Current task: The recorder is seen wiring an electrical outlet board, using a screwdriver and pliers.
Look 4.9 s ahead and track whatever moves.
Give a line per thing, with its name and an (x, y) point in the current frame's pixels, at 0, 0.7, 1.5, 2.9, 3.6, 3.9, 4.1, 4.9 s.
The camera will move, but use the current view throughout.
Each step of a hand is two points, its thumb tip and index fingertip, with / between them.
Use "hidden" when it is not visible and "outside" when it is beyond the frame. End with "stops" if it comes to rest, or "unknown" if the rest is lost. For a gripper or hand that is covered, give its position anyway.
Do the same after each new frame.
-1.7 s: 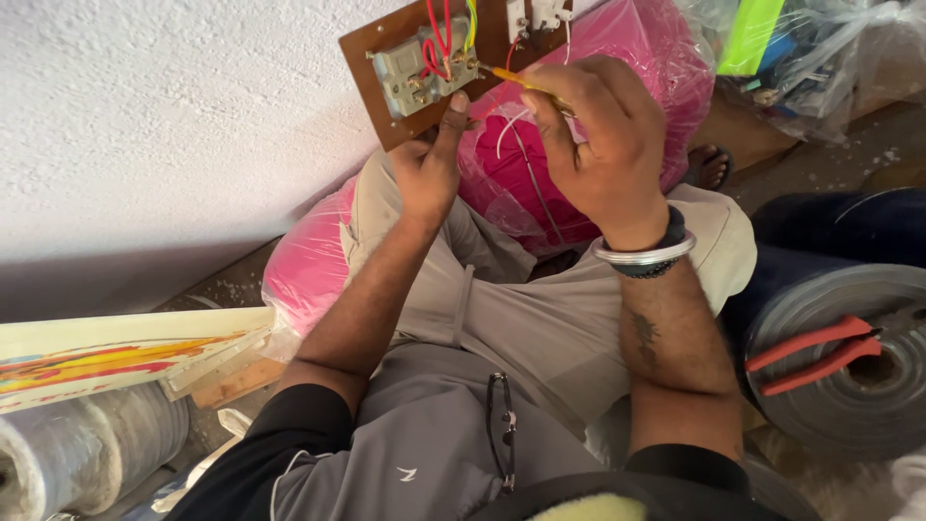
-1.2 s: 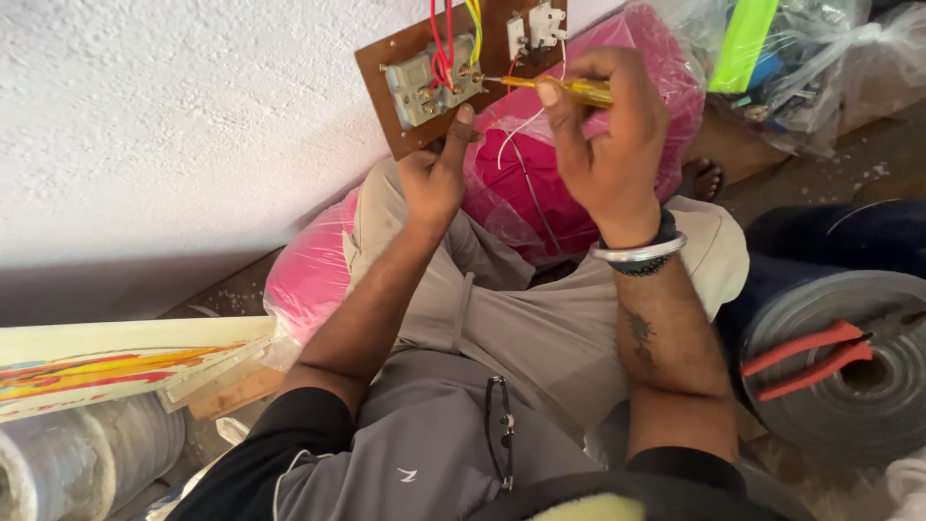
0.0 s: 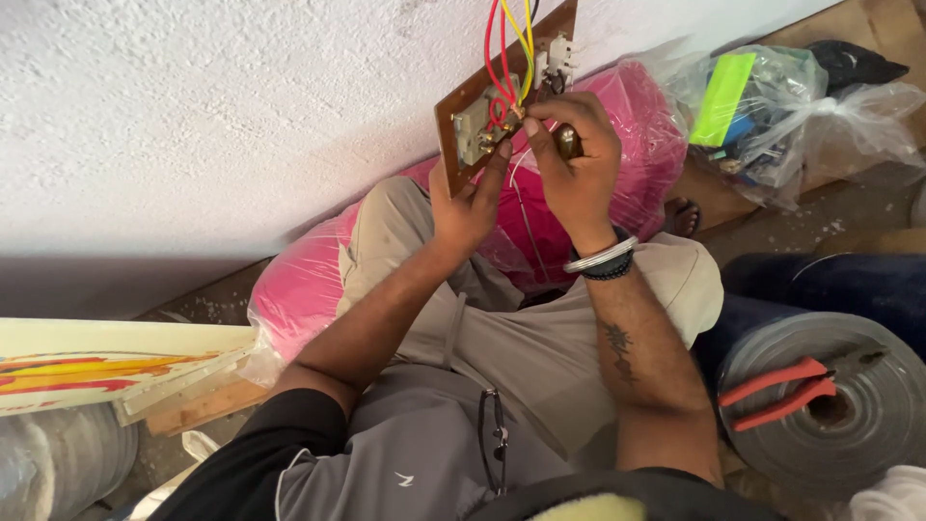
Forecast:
brown outlet board with wires: (506, 93) (508, 93) (504, 95) (514, 84) (540, 23) stops
yellow screwdriver: (567, 139) (567, 139) (573, 134) (589, 127) (627, 126) (532, 159) (537, 172) (555, 120)
red-handled pliers: (803, 385) (803, 385) (803, 385) (803, 385) (803, 385) (803, 385) (803, 385) (785, 357)
left hand: (506, 149)/(503, 131) (508, 151)/(506, 136) (505, 160)/(482, 118) (511, 152)/(501, 131) (455, 103)/(469, 88) (516, 145)/(544, 134) (543, 156)/(556, 163) (578, 117)/(578, 95)
right hand: (529, 121)/(534, 110) (526, 124)/(533, 108) (533, 123)/(542, 108) (549, 112)/(558, 103) (631, 86)/(616, 96) (554, 129)/(543, 142) (558, 154)/(569, 147) (828, 308)/(841, 348)

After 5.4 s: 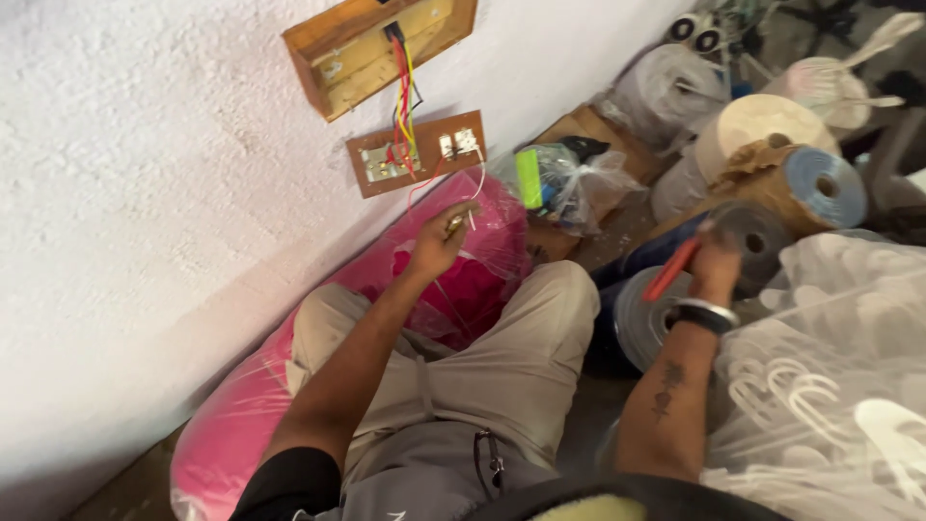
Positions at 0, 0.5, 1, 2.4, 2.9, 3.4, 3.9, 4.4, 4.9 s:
yellow screwdriver: (454, 223) (460, 202) (470, 182) (496, 182) (484, 181) (477, 187) (445, 216) (376, 292) (403, 277)
red-handled pliers: (677, 263) (531, 215) (527, 196) (536, 204) (538, 195) (517, 209) (548, 225) (618, 212) (648, 309)
left hand: (464, 225)/(473, 205) (476, 198)/(477, 185) (490, 178)/(491, 185) (514, 170)/(506, 179) (505, 172)/(494, 181) (493, 169)/(479, 195) (456, 196)/(453, 190) (391, 275)/(389, 296) (426, 260)/(404, 285)
right hand: (708, 224)/(707, 225) (501, 219)/(500, 212) (485, 226)/(481, 217) (487, 220)/(484, 224) (490, 216)/(492, 218) (476, 218)/(470, 226) (529, 209)/(528, 210) (602, 231)/(618, 235) (629, 292)/(644, 292)

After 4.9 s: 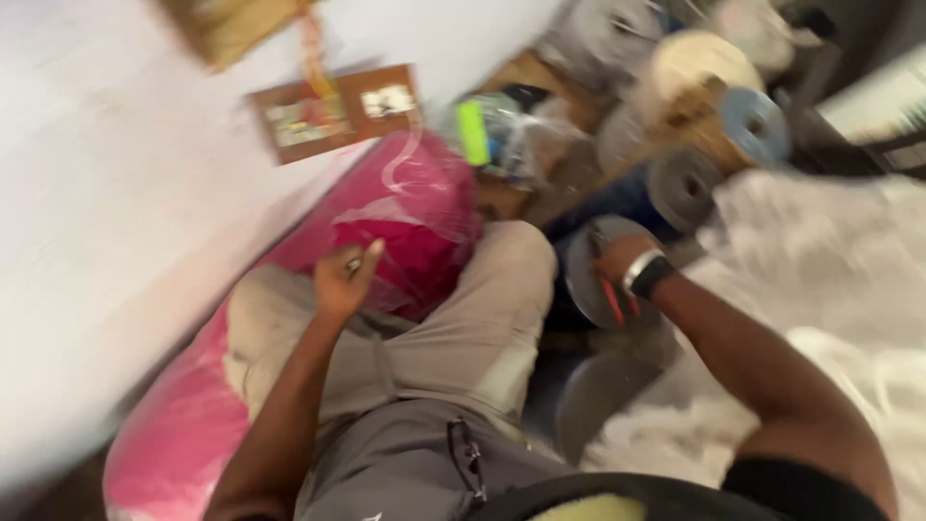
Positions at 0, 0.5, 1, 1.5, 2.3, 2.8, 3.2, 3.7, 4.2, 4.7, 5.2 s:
brown outlet board with wires: (339, 113) (339, 113) (339, 113) (339, 113) (339, 113) (339, 113) (339, 113) (339, 113) (345, 169) (334, 173) (335, 171)
yellow screwdriver: (353, 265) (325, 233) (340, 222) (341, 207) (344, 205) (343, 210) (343, 211) (361, 223) (361, 220) (350, 235) (346, 235)
left hand: (378, 245)/(354, 273) (382, 213)/(387, 189) (405, 210)/(409, 198) (402, 203)/(411, 192) (411, 211)/(416, 202) (409, 207)/(415, 198) (411, 203)/(415, 198) (395, 197)/(382, 188) (338, 175)/(342, 182) (337, 194)/(343, 197) (333, 189)/(342, 203)
right hand: (592, 265)/(606, 263) (411, 219)/(409, 193) (421, 196)/(414, 186) (422, 196)/(422, 190) (424, 190)/(426, 209) (423, 182)/(429, 204) (428, 178)/(437, 204) (408, 193)/(406, 182) (390, 245)/(389, 233) (355, 197)/(354, 188) (363, 193)/(360, 182)

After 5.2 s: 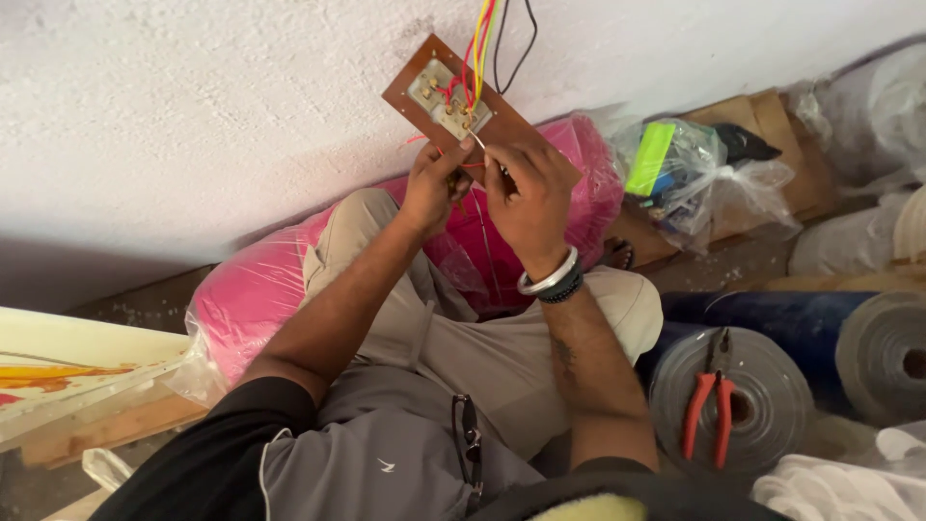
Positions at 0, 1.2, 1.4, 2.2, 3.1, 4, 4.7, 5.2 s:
brown outlet board with wires: (477, 124) (472, 119) (472, 119) (488, 142) (485, 127) (490, 122) (501, 139) (502, 142)
yellow screwdriver: (456, 191) hidden hidden hidden hidden (469, 158) (471, 163) (482, 197)
left hand: (466, 141)/(468, 159) (467, 143)/(473, 164) (466, 142)/(473, 163) (474, 147)/(485, 154) (474, 136)/(485, 129) (486, 128)/(498, 142) (490, 132)/(499, 147) (467, 121)/(488, 150)
right hand: (490, 161)/(492, 150) (482, 162)/(481, 149) (481, 163)/(480, 149) (527, 106)/(488, 87) (497, 127)/(465, 105) (496, 126)/(488, 116) (501, 128)/(493, 125) unknown

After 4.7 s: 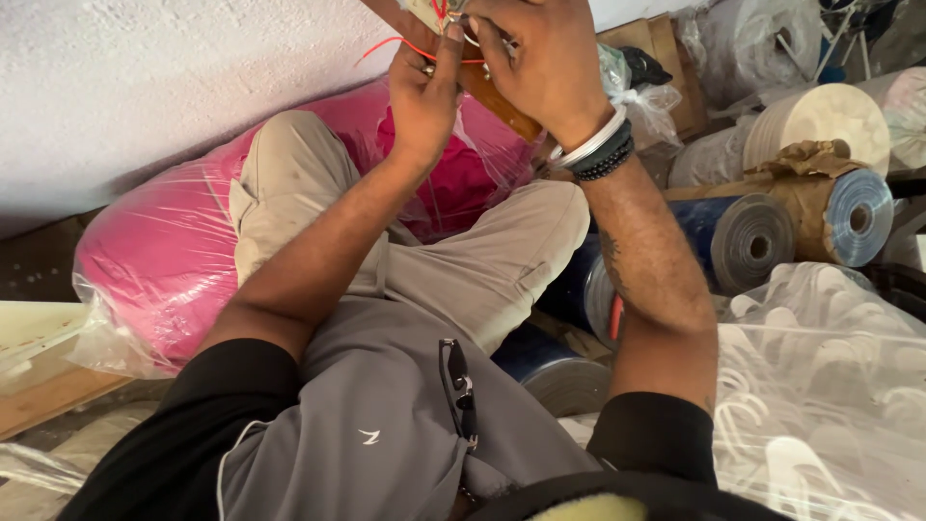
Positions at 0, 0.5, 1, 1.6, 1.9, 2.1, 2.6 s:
brown outlet board with wires: (463, 43) (468, 47) (476, 62) (476, 35) (479, 23) (476, 24) (477, 49)
yellow screwdriver: (431, 72) (448, 115) (449, 127) hidden hidden hidden (449, 113)
left hand: (454, 32)/(462, 53) (428, 15)/(453, 55) (436, 16)/(461, 52) (471, 40)/(477, 37) (476, 40)/(479, 34) (472, 31)/(482, 38) (453, 19)/(457, 42)

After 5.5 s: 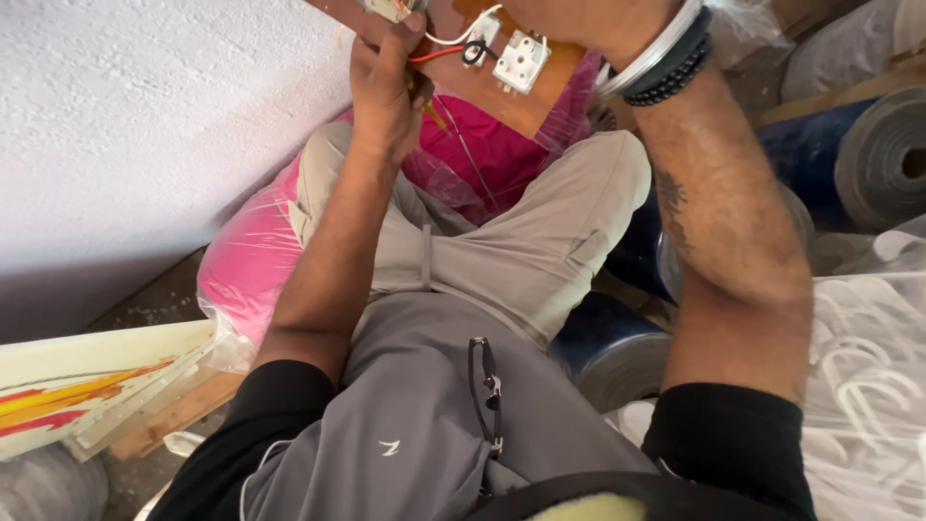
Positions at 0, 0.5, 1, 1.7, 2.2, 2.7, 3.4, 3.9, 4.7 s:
brown outlet board with wires: (456, 36) (452, 45) (425, 27) (381, 8) outside outside outside outside outside
left hand: (409, 20)/(410, 20) (402, 20)/(408, 18) (408, 11)/(414, 44) (404, 5)/(416, 26) (401, 11)/(409, 14) (408, 19)/(422, 0) (410, 20)/(419, 9) (421, 20)/(435, 38) (426, 30)/(442, 23)

